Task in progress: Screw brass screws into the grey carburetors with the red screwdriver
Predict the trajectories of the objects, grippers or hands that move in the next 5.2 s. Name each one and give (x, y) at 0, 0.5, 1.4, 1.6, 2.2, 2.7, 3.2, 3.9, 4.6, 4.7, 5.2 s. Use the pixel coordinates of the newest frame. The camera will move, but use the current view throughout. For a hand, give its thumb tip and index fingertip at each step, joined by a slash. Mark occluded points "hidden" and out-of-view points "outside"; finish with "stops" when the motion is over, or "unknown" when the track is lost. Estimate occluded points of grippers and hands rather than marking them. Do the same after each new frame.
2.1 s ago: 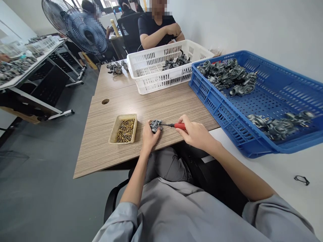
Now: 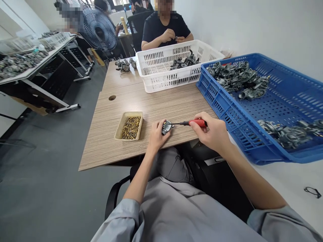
right hand: (191, 123)/(194, 123) (192, 120)/(194, 123) (193, 117)/(196, 125) (194, 116)/(196, 125) (195, 114)/(197, 125) (191, 119)/(193, 123) (193, 117)/(196, 123) (192, 120)/(193, 121) (192, 125)/(191, 124) stops

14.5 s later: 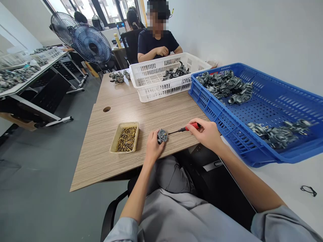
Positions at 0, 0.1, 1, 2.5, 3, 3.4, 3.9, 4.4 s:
red-handled screwdriver: (185, 129) (184, 129) (180, 126) (178, 120) stops
grey carburetor: (163, 136) (162, 136) (152, 134) outside hidden hidden hidden hidden
left hand: (163, 139)/(162, 130) (163, 139)/(162, 130) (150, 131)/(156, 133) (169, 143)/(166, 129) (170, 143)/(166, 129) (169, 141)/(166, 130) (168, 140)/(165, 132) (168, 141)/(165, 133)
right hand: (187, 126)/(188, 128) (186, 126)/(187, 128) (181, 129)/(181, 126) outside unknown

